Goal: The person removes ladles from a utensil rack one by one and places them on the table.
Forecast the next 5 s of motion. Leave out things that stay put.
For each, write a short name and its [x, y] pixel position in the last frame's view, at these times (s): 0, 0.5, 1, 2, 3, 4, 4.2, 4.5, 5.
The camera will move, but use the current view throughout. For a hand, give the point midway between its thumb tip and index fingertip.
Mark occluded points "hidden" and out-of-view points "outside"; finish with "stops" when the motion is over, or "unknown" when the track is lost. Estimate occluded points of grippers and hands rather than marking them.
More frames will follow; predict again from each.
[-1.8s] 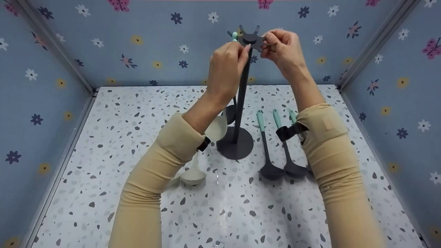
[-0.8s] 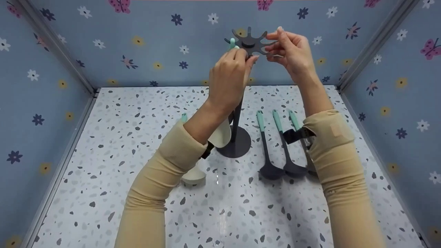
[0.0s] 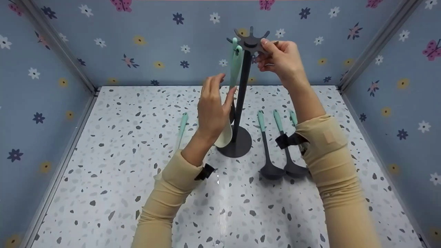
cream ladle with mint handle: [229, 100] [229, 100] [231, 99] [229, 98] [216, 96] [174, 106] [169, 112] [164, 121] [158, 133]
left hand: [225, 78] [226, 95] [226, 104] [224, 106] [212, 105] [170, 111] [164, 116] [159, 123] [152, 133]

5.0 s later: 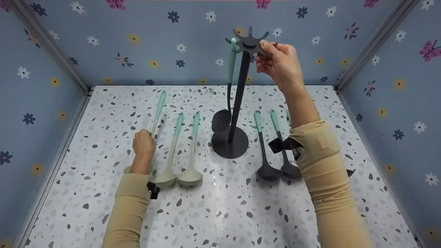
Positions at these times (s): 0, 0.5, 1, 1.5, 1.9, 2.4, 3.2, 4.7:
cream ladle with mint handle: [153, 134] [151, 143] [149, 148] [149, 150] stops
left hand: [147, 134] [144, 141] [142, 146] [142, 147] [147, 143] [170, 123] [215, 103] [223, 98]

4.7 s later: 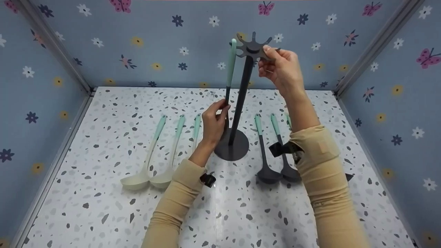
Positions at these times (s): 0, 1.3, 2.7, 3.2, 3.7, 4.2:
dark gray ladle with mint handle: [227, 92] [178, 95] [129, 134] [128, 145] [128, 150] hidden
left hand: [225, 101] [175, 102] [124, 135] [121, 144] [122, 148] unknown

